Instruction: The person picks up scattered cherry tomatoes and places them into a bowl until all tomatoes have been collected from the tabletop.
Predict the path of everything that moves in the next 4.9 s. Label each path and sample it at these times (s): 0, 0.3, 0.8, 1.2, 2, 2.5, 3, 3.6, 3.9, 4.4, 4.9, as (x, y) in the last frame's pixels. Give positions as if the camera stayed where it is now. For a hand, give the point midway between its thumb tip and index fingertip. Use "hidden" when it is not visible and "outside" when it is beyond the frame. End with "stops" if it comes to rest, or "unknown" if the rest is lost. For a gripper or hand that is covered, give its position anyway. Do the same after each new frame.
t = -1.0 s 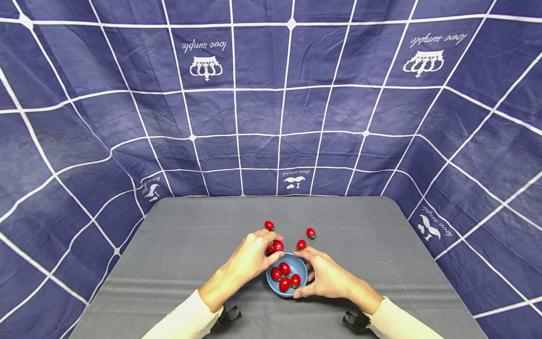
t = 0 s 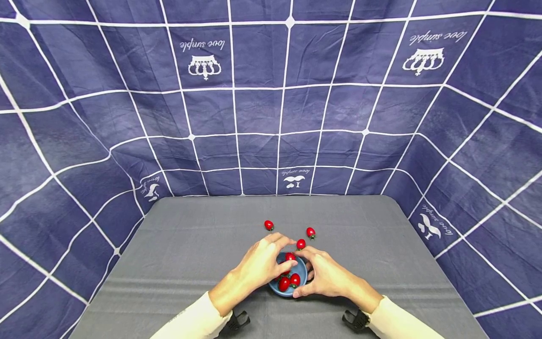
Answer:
red cherry tomato: (268, 225) (268, 225) (268, 225) (268, 225) (268, 225) (266, 225) (266, 225) (264, 224) (262, 225) (265, 227) (271, 236)
left hand: (293, 257) (290, 256) (279, 250) (269, 246) (267, 227) (269, 230) (268, 230) (266, 229) (264, 229) (267, 232) (272, 241)

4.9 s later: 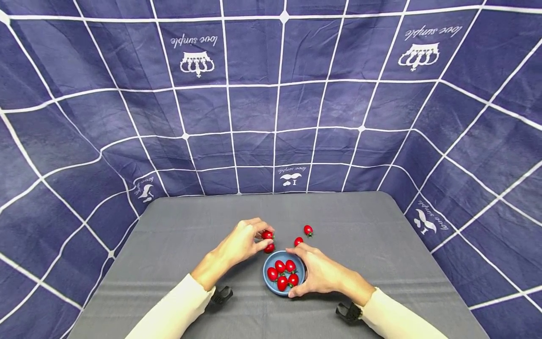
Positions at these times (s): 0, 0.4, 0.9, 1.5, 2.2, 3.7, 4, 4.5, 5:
red cherry tomato: (268, 235) (271, 245) (274, 261) (274, 268) stops
left hand: (269, 241) (274, 251) (277, 268) (277, 277) (276, 276) (268, 246) (269, 247) (269, 249) (268, 243)

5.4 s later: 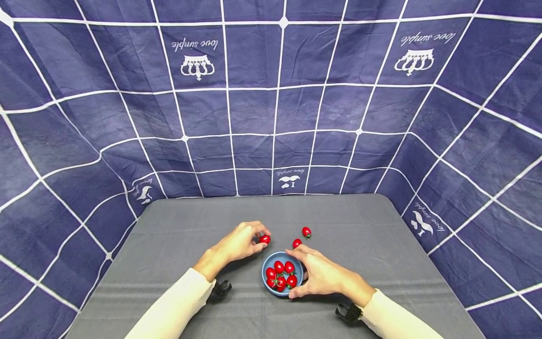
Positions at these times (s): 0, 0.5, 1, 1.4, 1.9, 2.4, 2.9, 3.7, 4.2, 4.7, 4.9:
red cherry tomato: (265, 239) (264, 241) (267, 244) (272, 249) (279, 263) (284, 272) (286, 271) stops
left hand: (264, 243) (264, 247) (266, 250) (273, 255) (280, 269) (284, 279) (287, 277) (284, 269) (281, 268) (278, 275) (278, 278)

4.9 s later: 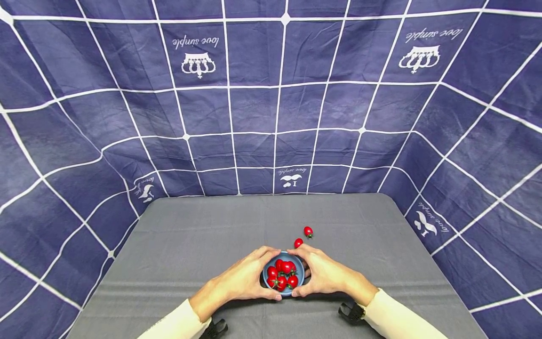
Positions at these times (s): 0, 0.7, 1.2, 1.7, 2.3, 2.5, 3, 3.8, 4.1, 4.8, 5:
red cherry tomato: (308, 231) (308, 231) (308, 231) (308, 231) (308, 234) (310, 233) (313, 232) (299, 239) (287, 249) (274, 261) (273, 263)
right hand: (286, 278) (288, 276) (301, 248) (303, 238) (304, 238) (306, 239) (308, 237) (294, 246) (281, 257) (268, 266) (269, 265)

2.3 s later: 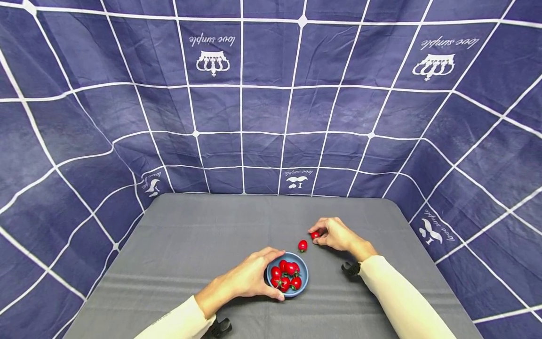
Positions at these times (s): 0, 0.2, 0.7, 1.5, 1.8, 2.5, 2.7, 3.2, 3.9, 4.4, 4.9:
red cherry tomato: (314, 235) (316, 235) (319, 234) (306, 240) (293, 249) (280, 261) stops
right hand: (310, 240) (311, 241) (314, 239) (300, 247) (288, 257) (275, 266) (275, 265) (283, 259) (295, 247) (302, 248) (297, 252)

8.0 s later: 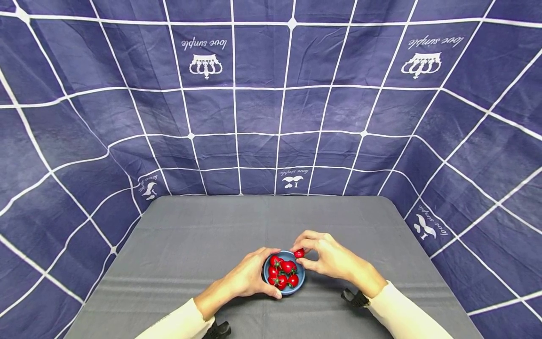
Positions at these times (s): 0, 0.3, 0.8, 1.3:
red cherry tomato: (299, 253) (295, 260) (291, 268) (289, 271)
right hand: (293, 261) (289, 268) (285, 275) (283, 280)

